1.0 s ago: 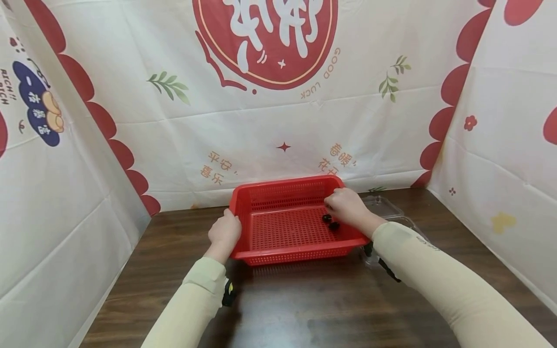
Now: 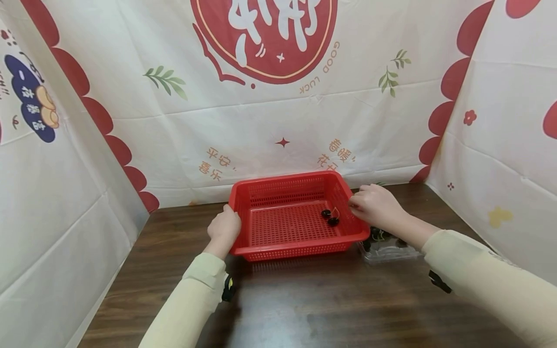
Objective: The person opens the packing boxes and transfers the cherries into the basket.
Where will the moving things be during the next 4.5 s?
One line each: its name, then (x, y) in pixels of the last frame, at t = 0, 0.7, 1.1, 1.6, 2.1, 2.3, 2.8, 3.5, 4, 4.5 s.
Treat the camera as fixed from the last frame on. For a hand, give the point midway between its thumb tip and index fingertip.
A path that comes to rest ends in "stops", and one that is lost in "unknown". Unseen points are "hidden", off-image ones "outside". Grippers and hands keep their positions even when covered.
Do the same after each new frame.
bunch of dark cherries: (378, 234) (378, 234) (378, 234) (378, 234) (375, 234) (377, 234) (384, 228) (381, 205) (363, 194) (350, 196)
right hand: (358, 208) (378, 220) (387, 230) (394, 238) (397, 239) (398, 236) (400, 221) (397, 197) (377, 187) (361, 187)

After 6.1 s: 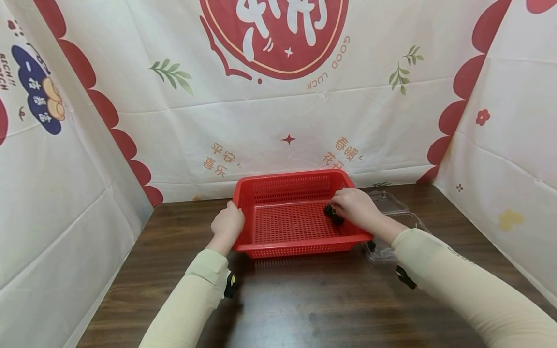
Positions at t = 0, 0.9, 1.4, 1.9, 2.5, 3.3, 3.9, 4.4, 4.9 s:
bunch of dark cherries: (332, 211) (330, 215) (328, 216) (328, 220) stops
right hand: (340, 205) (340, 208) (339, 210) (340, 211) (342, 203) (373, 199) (379, 220) (373, 231) (372, 234)

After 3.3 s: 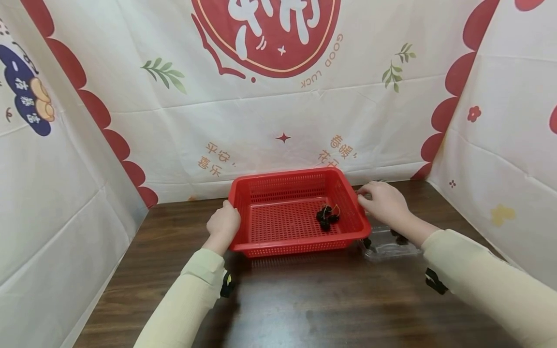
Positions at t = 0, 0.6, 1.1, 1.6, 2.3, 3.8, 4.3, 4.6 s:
pair of dark cherries: (368, 243) (368, 243) (368, 243) (371, 244) (375, 225) (350, 201) (343, 207) (337, 210)
right hand: (368, 197) (374, 217) (368, 229) (367, 231) (380, 214) (362, 192) (350, 195) (344, 201)

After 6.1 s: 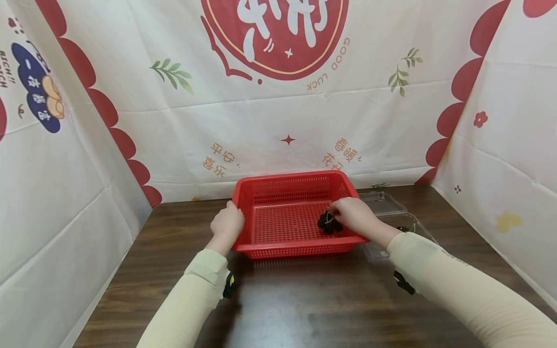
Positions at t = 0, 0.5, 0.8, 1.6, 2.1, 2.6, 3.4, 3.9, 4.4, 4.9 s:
bunch of dark cherries: (406, 229) (406, 229) (406, 229) (406, 229) (406, 229) (406, 229) (406, 229) (405, 235) (400, 223) (388, 206)
right hand: (341, 216) (343, 218) (344, 219) (339, 208) (364, 198) (394, 202) unknown

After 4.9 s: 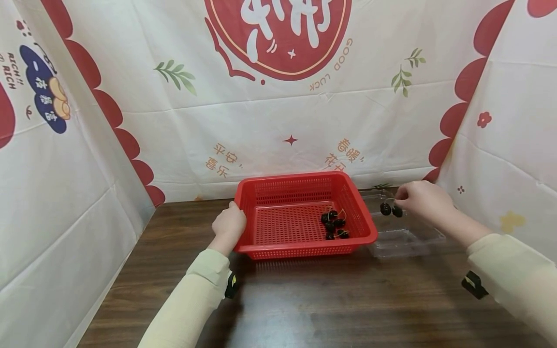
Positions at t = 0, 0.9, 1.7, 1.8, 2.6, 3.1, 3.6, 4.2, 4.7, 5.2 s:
bunch of dark cherries: (391, 207) (356, 196) (324, 215) (323, 216) (322, 224) (321, 229) stops
right hand: (405, 203) (371, 193) (338, 211) (336, 212) (329, 217) (327, 221) (327, 225) (326, 224) (329, 212) (340, 192)

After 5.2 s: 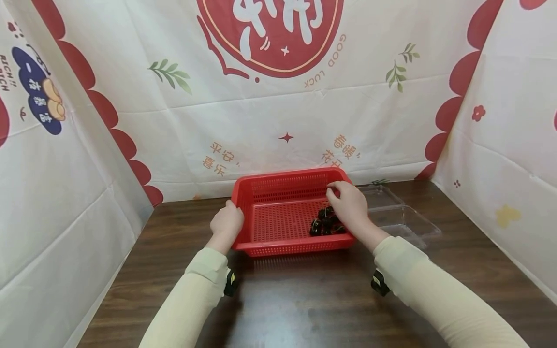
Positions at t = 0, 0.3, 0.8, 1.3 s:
left hand: (243, 209) (244, 207) (246, 204) (246, 198)
right hand: (336, 188) (340, 183) (344, 181) (345, 180)

